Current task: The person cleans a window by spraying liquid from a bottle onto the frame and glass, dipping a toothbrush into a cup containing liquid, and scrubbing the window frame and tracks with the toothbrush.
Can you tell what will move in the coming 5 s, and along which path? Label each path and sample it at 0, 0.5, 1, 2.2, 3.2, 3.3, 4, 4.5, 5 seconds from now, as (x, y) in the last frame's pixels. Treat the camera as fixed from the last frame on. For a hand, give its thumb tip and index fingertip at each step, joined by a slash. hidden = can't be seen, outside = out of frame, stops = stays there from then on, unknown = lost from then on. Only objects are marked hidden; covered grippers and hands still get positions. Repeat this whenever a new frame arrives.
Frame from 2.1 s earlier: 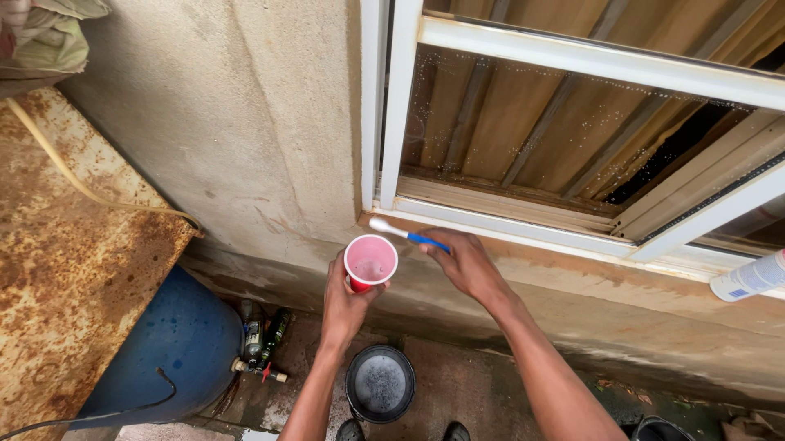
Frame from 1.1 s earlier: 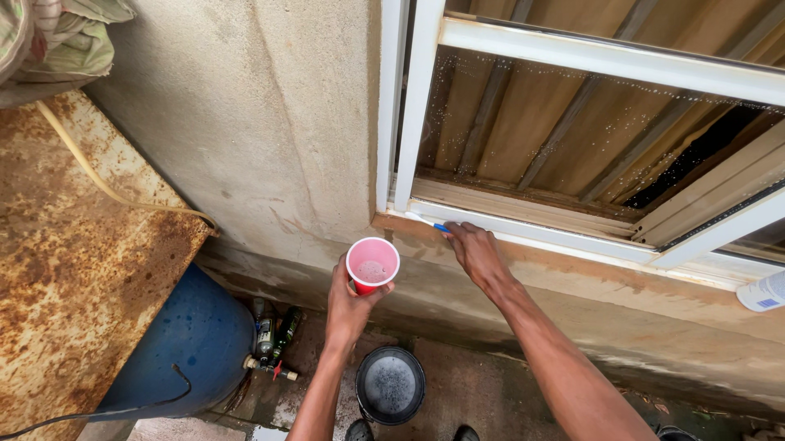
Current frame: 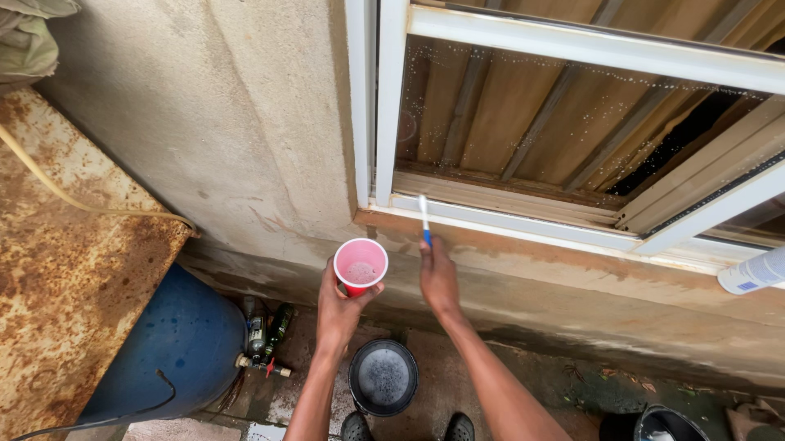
red plastic cup: (361, 267) (392, 272) (477, 284) (507, 310) (423, 307) (408, 310) (340, 324) (339, 303) (380, 293)
blue and white toothbrush: (426, 230) (536, 253) (617, 274) (636, 288) (538, 246) (503, 239) (415, 217) (397, 224) (388, 302)
left hand: (383, 286)/(351, 253) (413, 292)/(387, 259) (495, 313)/(467, 266) (530, 337)/(502, 294) (449, 327)/(416, 297) (434, 329)/(399, 300) (366, 343)/(319, 310) (359, 325)/(326, 288) (390, 317)/(370, 270)
right hand: (426, 244)/(423, 248) (536, 267)/(540, 259) (619, 285)/(614, 293) (639, 296)/(639, 301) (544, 255)/(546, 248) (508, 247)/(505, 242) (420, 224)/(421, 218) (402, 234)/(407, 239) (401, 300)/(382, 288)

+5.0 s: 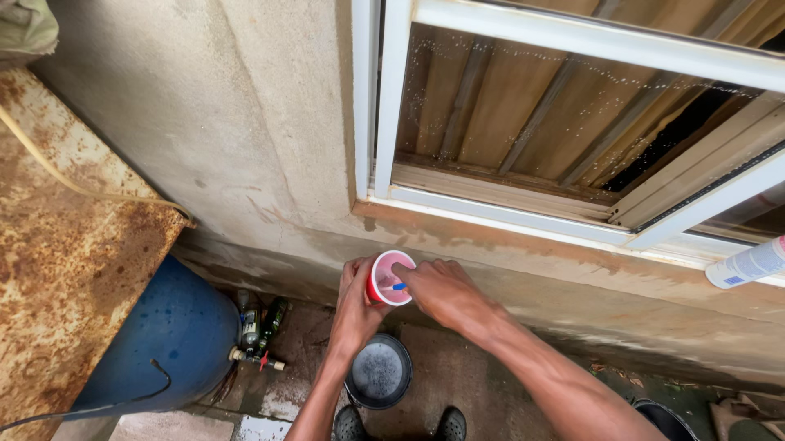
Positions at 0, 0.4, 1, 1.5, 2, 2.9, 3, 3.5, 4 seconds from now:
red plastic cup: (390, 278) (372, 204) (352, 183) (346, 184) (344, 198) (357, 222) (351, 234) (350, 244) (389, 243)
blue and white toothbrush: (399, 287) (440, 187) (487, 75) (458, 78) (417, 97) (394, 207) (397, 183) (399, 224) (461, 238)
left hand: (398, 303)/(382, 255) (397, 227)/(362, 187) (388, 211)/(346, 164) (386, 214)/(341, 166) (382, 222)/(340, 181) (390, 242)/(353, 210) (384, 254)/(343, 221) (379, 264)/(343, 233) (418, 264)/(384, 228)
right hand: (413, 285)/(394, 273) (449, 200)/(454, 191) (502, 96)/(495, 72) (469, 105)/(460, 98) (418, 115)/(416, 132) (392, 216)/(383, 220) (394, 193)/(385, 204) (391, 233)/(386, 250) (458, 249)/(456, 260)

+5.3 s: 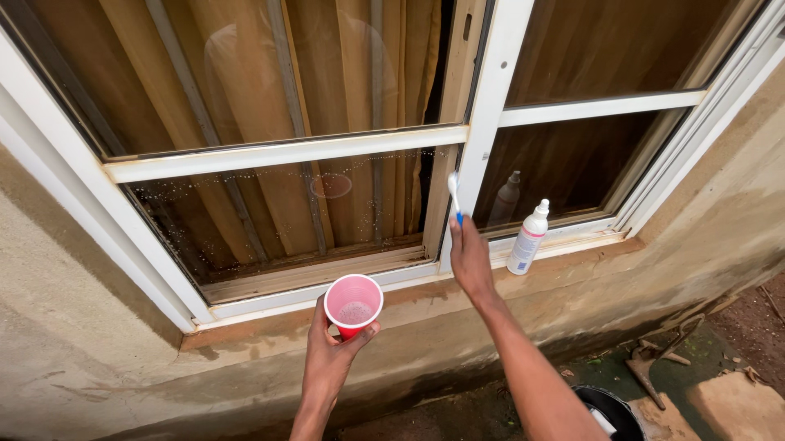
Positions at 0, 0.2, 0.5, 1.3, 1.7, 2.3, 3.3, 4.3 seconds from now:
red plastic cup: (353, 306) (353, 301) (357, 290) (391, 281) (400, 278) (389, 273) (388, 285) (555, 296)
blue and white toothbrush: (459, 213) (461, 213) (470, 203) (491, 207) (473, 153) (479, 148) (481, 164) (581, 292)
left hand: (379, 326)/(344, 291) (379, 323)/(341, 287) (380, 315)/(338, 275) (407, 308)/(377, 261) (418, 305)/(387, 254) (408, 300)/(379, 250) (409, 309)/(380, 263) (562, 330)/(533, 277)
right hand: (454, 219)/(455, 232) (455, 219)/(460, 234) (463, 214)/(476, 224) (503, 217)/(501, 219) (481, 149)/(480, 142) (485, 141)/(480, 133) (489, 165)/(487, 159) (551, 307)/(573, 279)

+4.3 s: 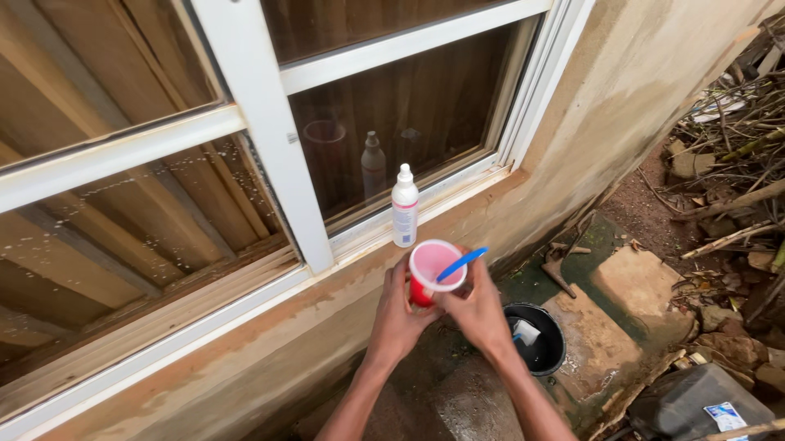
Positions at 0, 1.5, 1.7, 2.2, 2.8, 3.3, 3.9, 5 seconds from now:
red plastic cup: (434, 272) (458, 200) stops
blue and white toothbrush: (456, 265) (466, 178) stops
white spray bottle: (405, 209) (359, 256) (305, 238) (275, 178) (260, 197) (213, 225) (60, 280) outside
left hand: (445, 308)/(410, 254) (372, 297)/(347, 267) (328, 309)/(256, 257) (276, 376)/(252, 309) (162, 415)/(134, 352) outside outside outside
right hand: (425, 293)/(450, 248) (337, 266)/(370, 205) (285, 240)/(319, 164) (252, 167)/(258, 83) (235, 160)/(224, 76) (183, 186)/(165, 97) outside outside

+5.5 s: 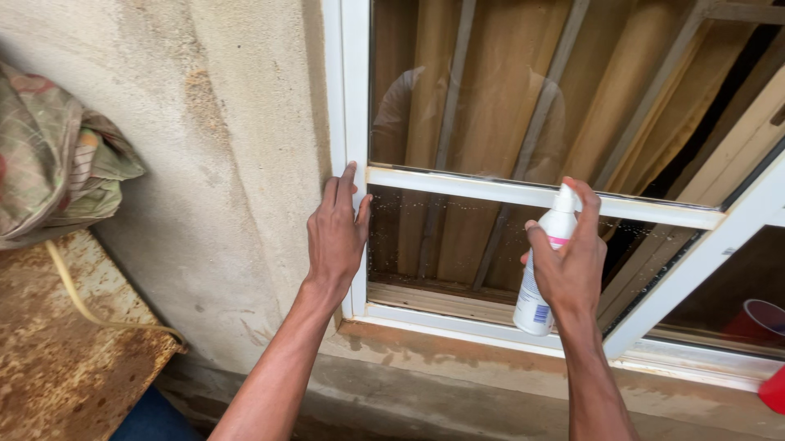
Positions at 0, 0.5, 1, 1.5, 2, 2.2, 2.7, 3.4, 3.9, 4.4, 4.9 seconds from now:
red plastic cup: (775, 392) (775, 392) (775, 392) (775, 392) (775, 392) (775, 392) (775, 392) (775, 392) (741, 423) (585, 385) (514, 352)
blue and white toothbrush: outside outside outside outside outside outside outside outside outside (638, 376) (579, 363)
white spray bottle: (546, 258) (546, 261) (701, 288) (760, 315) (717, 307) (747, 338) (738, 357) (717, 351) stops
left hand: (367, 199)/(351, 166) (384, 202)/(366, 163) (414, 211)/(380, 156) (541, 242)/(538, 187) (569, 250)/(573, 201) (576, 250)/(573, 207) (647, 381)/(645, 345) (670, 440)/(659, 423) outside/(665, 383) (623, 424)/(597, 359) (541, 389)/(518, 330)
right hand: (530, 225)/(565, 178) (534, 228)/(575, 181) (688, 251)/(752, 207) (740, 279)/outside (703, 274)/(765, 240) (734, 301)/outside (726, 339)/(771, 333) (782, 375)/outside outside (672, 381)/(686, 349) (592, 367)/(597, 365)

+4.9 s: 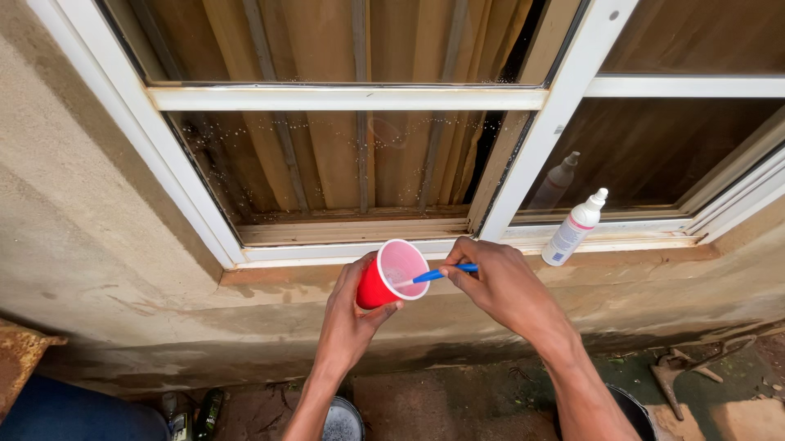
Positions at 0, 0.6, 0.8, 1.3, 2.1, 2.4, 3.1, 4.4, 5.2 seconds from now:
red plastic cup: (394, 273) (407, 199) (412, 214) (405, 221) (408, 229) (410, 231) (378, 228) (185, 254) (126, 281)
blue and white toothbrush: (437, 273) (549, 142) (535, 138) (558, 140) (542, 141) (540, 136) (535, 136) (379, 142) (209, 144)
left hand: (404, 306)/(378, 254) (424, 234)/(393, 181) (429, 245)/(397, 193) (424, 254)/(391, 204) (427, 262)/(395, 212) (431, 265)/(397, 214) (398, 260)/(369, 214) (207, 280)/(165, 243) (143, 308)/(102, 272)
right hand: (443, 275)/(452, 271) (558, 159)/(542, 164) (551, 161)/(538, 167) (554, 161)/(540, 171) (543, 161)/(528, 174) (544, 154)/(523, 173) (539, 158)/(519, 176) (386, 162)/(379, 171) (221, 160)/(225, 171)

